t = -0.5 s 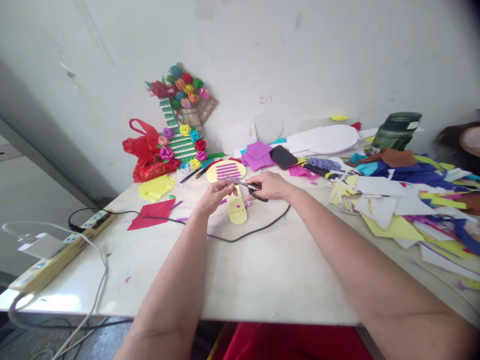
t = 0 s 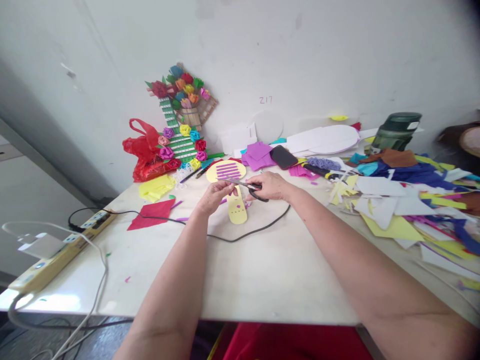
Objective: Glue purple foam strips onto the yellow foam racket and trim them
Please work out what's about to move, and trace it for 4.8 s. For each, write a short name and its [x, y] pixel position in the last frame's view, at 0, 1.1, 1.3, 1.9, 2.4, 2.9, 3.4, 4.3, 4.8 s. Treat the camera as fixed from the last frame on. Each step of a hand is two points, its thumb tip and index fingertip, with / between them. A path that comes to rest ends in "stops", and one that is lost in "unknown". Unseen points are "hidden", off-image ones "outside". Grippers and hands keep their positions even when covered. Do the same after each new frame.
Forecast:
black-handled scissors: [248, 186] [247, 186] [247, 186] [246, 187] [247, 187] [247, 187] [248, 187] [262, 176] [261, 177]
left hand: [234, 186]/[235, 194] [233, 187]/[232, 184] [233, 186]/[230, 184] [235, 186]/[233, 183] [235, 185]/[233, 183] [234, 185]/[232, 183] [234, 184]/[231, 185] [199, 187]/[197, 189] [199, 179]/[204, 188]
right hand: [246, 199]/[247, 189] [245, 199]/[245, 184] [245, 199]/[244, 184] [243, 199]/[246, 190] [243, 197]/[247, 192] [243, 197]/[247, 193] [244, 197]/[248, 193] [259, 185]/[266, 183] [258, 186]/[265, 183]

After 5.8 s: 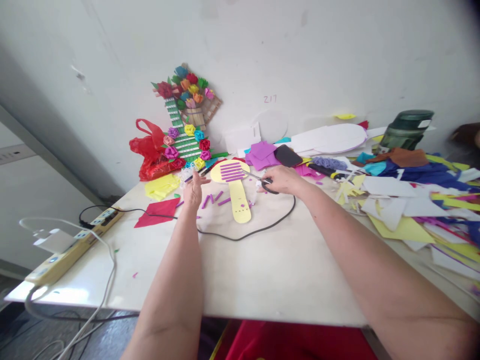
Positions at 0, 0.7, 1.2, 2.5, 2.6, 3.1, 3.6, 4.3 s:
black-handled scissors: [262, 179] [260, 180] [258, 182] [255, 186] stops
purple foam strip: [206, 202] [207, 186] [225, 178] [234, 182] stops
left hand: [201, 176]/[209, 185] [208, 188]/[203, 183] [230, 181]/[229, 176] [236, 186]/[235, 183] [236, 186]/[235, 184] [237, 188]/[236, 186] stops
right hand: [258, 190]/[266, 187] [257, 190]/[265, 186] [254, 192]/[260, 187] [251, 197]/[255, 190] [251, 198]/[255, 190] stops

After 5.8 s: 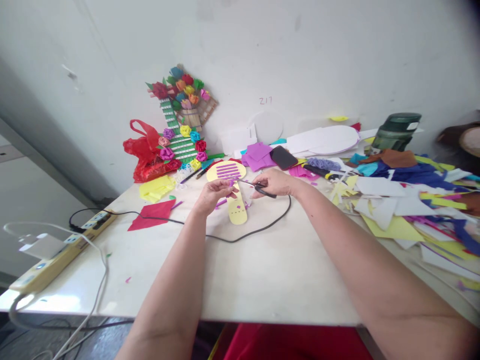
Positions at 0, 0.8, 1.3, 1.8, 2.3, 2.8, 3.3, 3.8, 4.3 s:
left hand: [233, 190]/[233, 186] [234, 192]/[236, 189] [234, 192]/[236, 190] [233, 191]/[234, 191] [233, 190]/[232, 186] [233, 188]/[231, 186] [233, 187]/[232, 182] [237, 187]/[237, 185] [226, 182]/[225, 180]
right hand: [252, 199]/[253, 191] [247, 203]/[246, 187] [247, 204]/[247, 189] [248, 202]/[248, 192] [250, 198]/[252, 188] [248, 191]/[253, 187] [246, 191]/[249, 190] [246, 193]/[248, 192] [245, 187]/[250, 187]

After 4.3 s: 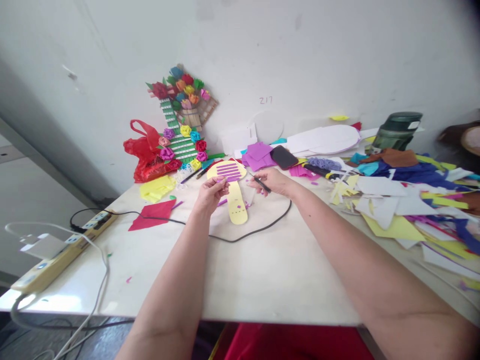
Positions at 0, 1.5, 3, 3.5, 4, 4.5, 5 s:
black-handled scissors: [255, 179] [252, 167] [251, 184] stops
purple foam strip: [226, 180] [241, 182] [234, 181] stops
left hand: [227, 182]/[226, 180] [244, 189]/[243, 184] [236, 185]/[233, 183] [237, 186]/[235, 187] stops
right hand: [246, 187]/[250, 186] [247, 181]/[244, 170] [248, 197]/[249, 185] [248, 198]/[248, 186] [248, 198]/[248, 188] stops

